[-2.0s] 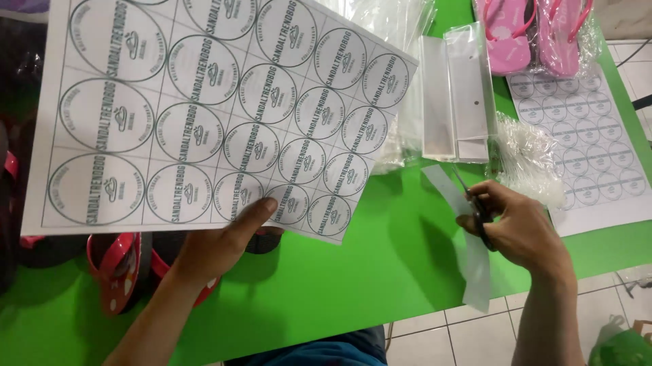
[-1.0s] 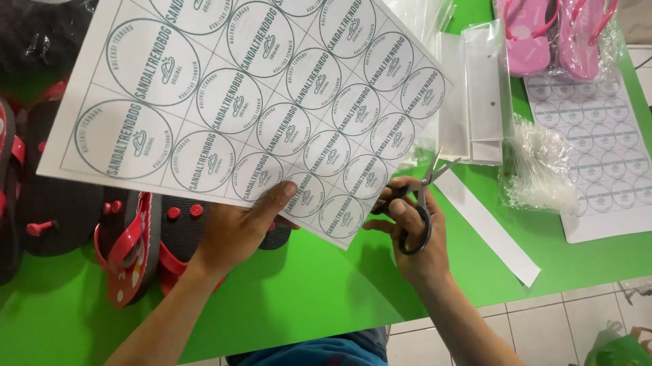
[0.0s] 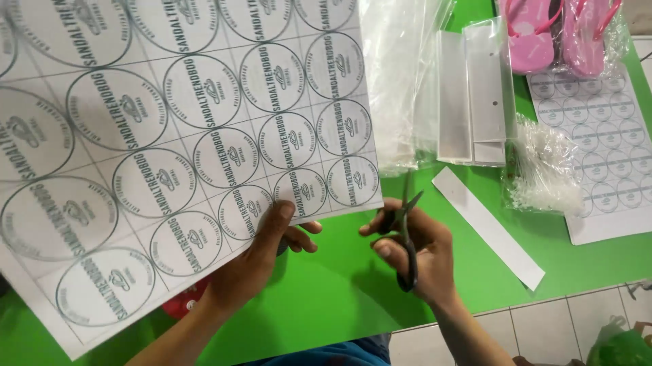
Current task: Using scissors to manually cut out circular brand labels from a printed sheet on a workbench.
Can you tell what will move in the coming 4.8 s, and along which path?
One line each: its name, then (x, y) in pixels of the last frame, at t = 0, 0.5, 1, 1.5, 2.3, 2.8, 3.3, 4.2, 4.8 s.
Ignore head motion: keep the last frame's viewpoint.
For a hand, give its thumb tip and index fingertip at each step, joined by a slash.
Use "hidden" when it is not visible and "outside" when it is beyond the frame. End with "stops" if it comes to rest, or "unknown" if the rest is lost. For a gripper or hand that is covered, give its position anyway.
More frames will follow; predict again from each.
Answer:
printed sheet of round labels: (188, 132) (238, 140) (242, 166) (244, 168) (240, 168) (239, 167) (249, 158) (243, 150) (238, 151)
black-handled scissors: (403, 222) (381, 246) (391, 255) (392, 254) (389, 251) (388, 250) (390, 253) (383, 242) (376, 234)
left hand: (289, 207)/(308, 216) (335, 211)/(353, 222) (349, 224)/(367, 233) (349, 225)/(365, 239) (346, 227)/(365, 245) (345, 226)/(364, 244) (348, 230)/(358, 247) (344, 221)/(358, 229) (342, 220)/(360, 219)
right hand: (376, 245)/(374, 205) (355, 266)/(355, 233) (368, 276)/(366, 253) (370, 276)/(363, 249) (367, 274)/(365, 252) (364, 273)/(370, 258) (365, 272)/(367, 261) (360, 261)/(359, 251) (354, 254)/(358, 250)

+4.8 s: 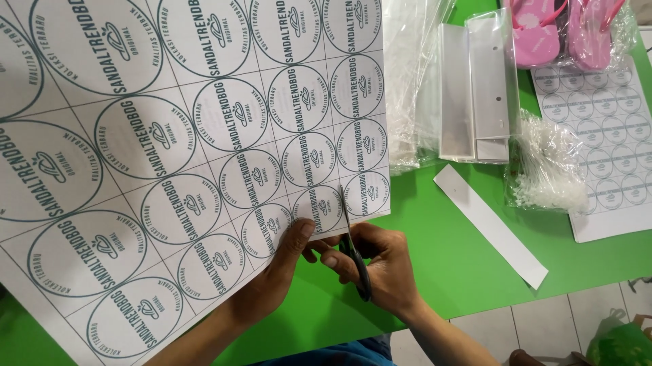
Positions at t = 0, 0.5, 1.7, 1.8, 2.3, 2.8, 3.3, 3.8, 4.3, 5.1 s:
printed sheet of round labels: (202, 150) (199, 148) (197, 153) (197, 155) (203, 159) (203, 161) (202, 165) stops
black-handled scissors: (350, 236) (348, 231) (346, 228) (347, 229) (351, 228) (351, 225) (348, 222) (347, 220) (345, 215) (343, 207)
left hand: (310, 223)/(333, 221) (307, 222)/(329, 236) (307, 227)/(307, 234) (309, 228)/(314, 240) (314, 233)/(315, 253) (308, 233)/(326, 252) (311, 234)/(325, 256) (317, 237)/(331, 256) (308, 235)/(329, 250) (307, 233)/(330, 240)
right hand: (325, 256)/(332, 251) (323, 251)/(330, 245) (321, 249)/(326, 244) (321, 250)/(327, 245) (325, 249)/(334, 247) (324, 244)/(333, 244) (321, 242)/(337, 249) (321, 238)/(326, 238) (318, 233)/(337, 240) (315, 223)/(332, 228)

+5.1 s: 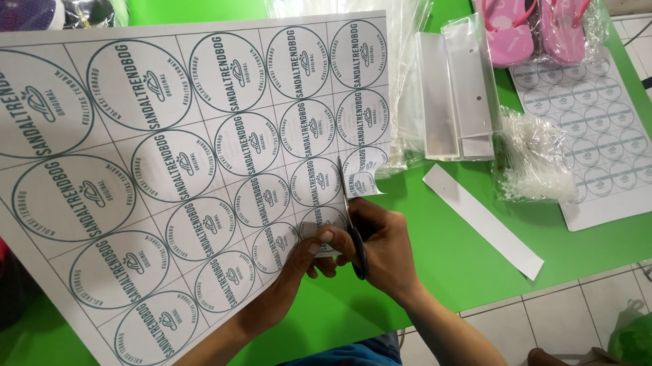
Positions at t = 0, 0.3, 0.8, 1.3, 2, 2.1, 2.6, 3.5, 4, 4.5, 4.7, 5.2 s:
printed sheet of round labels: (212, 178) (214, 179) (215, 180) (229, 188) (224, 189) (224, 189) (227, 192) (229, 188) (228, 192) (234, 196) (234, 196) (239, 201)
black-handled scissors: (349, 217) (351, 214) (351, 215) (359, 220) (356, 217) (355, 217) (356, 214) (358, 205) (357, 201) (363, 205) (362, 205) (368, 203)
left hand: (314, 242)/(337, 249) (312, 244)/(334, 254) (313, 247)/(335, 254) (323, 256)/(338, 269) (321, 255)/(333, 273) (320, 255)/(334, 270) (320, 258)/(332, 281) (324, 253)/(332, 278) (322, 255)/(328, 280) (325, 263)/(324, 292) (324, 264)/(326, 292) (330, 265)/(329, 294)
right hand: (322, 232)/(339, 238) (322, 229)/(334, 231) (321, 230)/(347, 239) (328, 231)/(358, 242) (326, 229)/(354, 243) (325, 229)/(353, 243) (326, 225)/(343, 232) (326, 216)/(357, 232) (325, 213)/(342, 221) (331, 214)/(339, 217) (329, 214)/(353, 230) (331, 212)/(352, 222)

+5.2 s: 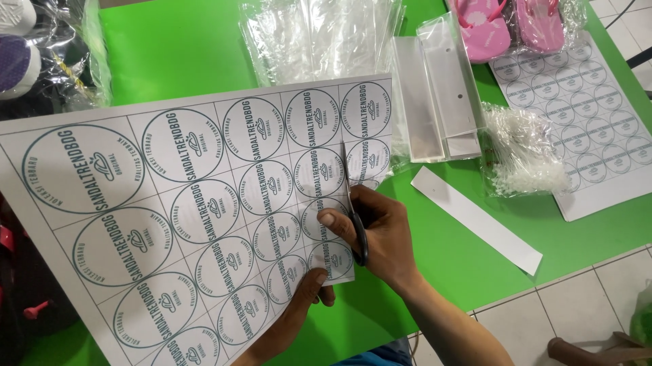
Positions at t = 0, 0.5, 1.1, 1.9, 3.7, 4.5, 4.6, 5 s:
printed sheet of round labels: (224, 222) (228, 224) (231, 225) (232, 225) hidden hidden (231, 232) (235, 232)
black-handled scissors: (350, 203) (354, 201) (354, 197) (354, 189) (361, 173) (361, 170) stops
right hand: (316, 217)/(338, 224) (324, 213)/(343, 223) (322, 210)/(334, 214) (324, 201)/(339, 207) (329, 182)/(346, 192) (331, 176)/(355, 192) (330, 177)/(352, 191) (332, 172)/(377, 195)

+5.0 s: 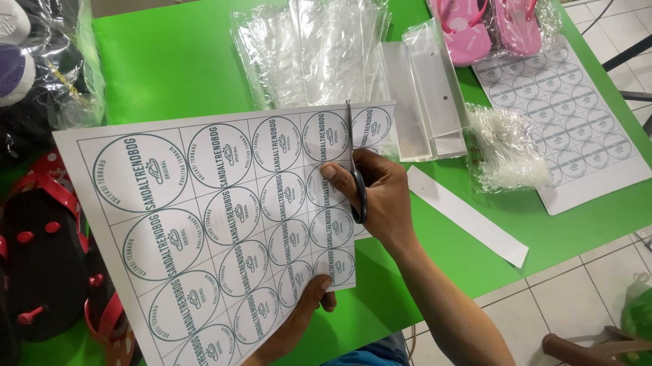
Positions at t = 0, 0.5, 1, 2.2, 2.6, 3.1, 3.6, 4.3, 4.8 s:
printed sheet of round labels: (230, 232) (230, 230) (226, 230) (554, 126) (523, 146) (495, 145) stops
black-handled scissors: (354, 163) (351, 163) (353, 161) (631, 203) (594, 199) (580, 229) (422, 233) (370, 237) (349, 286)
strip of four round labels: (371, 170) (369, 171) (364, 195) (360, 209) (359, 210) (327, 245) (323, 276) (305, 264) (269, 276)
left hand: (332, 289)/(333, 299) (329, 276)/(329, 306) (327, 275)/(329, 304) (360, 222)/(328, 214) (357, 211)/(334, 215) (306, 239)/(304, 256) (332, 260)/(312, 268) (313, 251)/(303, 255) (279, 249)/(278, 260)
right hand: (323, 169)/(366, 190) (320, 169)/(353, 190) (321, 169)/(343, 186) (612, 172)/(634, 174) (556, 191)/(584, 197) (540, 218)/(562, 224) (391, 253)/(396, 232) (344, 255)/(349, 238) (327, 308)/(333, 285)

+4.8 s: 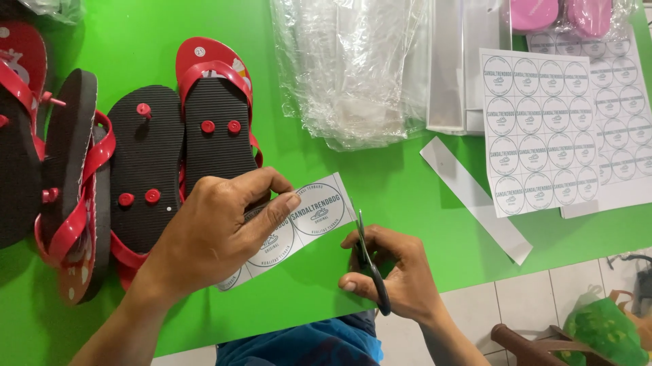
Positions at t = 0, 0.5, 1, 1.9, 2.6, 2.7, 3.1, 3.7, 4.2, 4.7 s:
black-handled scissors: (368, 259) (349, 255) (347, 255) (346, 253) (348, 251) stops
strip of four round labels: (288, 233) (264, 232) (264, 235) (266, 234) (266, 232) (267, 232) (275, 237) (279, 240) (282, 240) (286, 243)
left hand: (296, 200)/(289, 213) (283, 202)/(276, 211) (284, 204)/(277, 215) (284, 205)/(277, 213) (284, 204)/(275, 214) (285, 204)/(276, 215) (292, 211)/(283, 219) (294, 215)/(285, 220) (297, 215)/(289, 221) (301, 219)/(292, 223)
right hand: (340, 280)/(345, 254) (323, 285)/(331, 258) (320, 283)/(331, 257) (321, 278)/(332, 258) (319, 271)/(338, 258) (319, 273)/(338, 259) (323, 273)/(336, 257) (322, 271)/(336, 256) (320, 268)/(331, 252) (320, 266)/(346, 262)

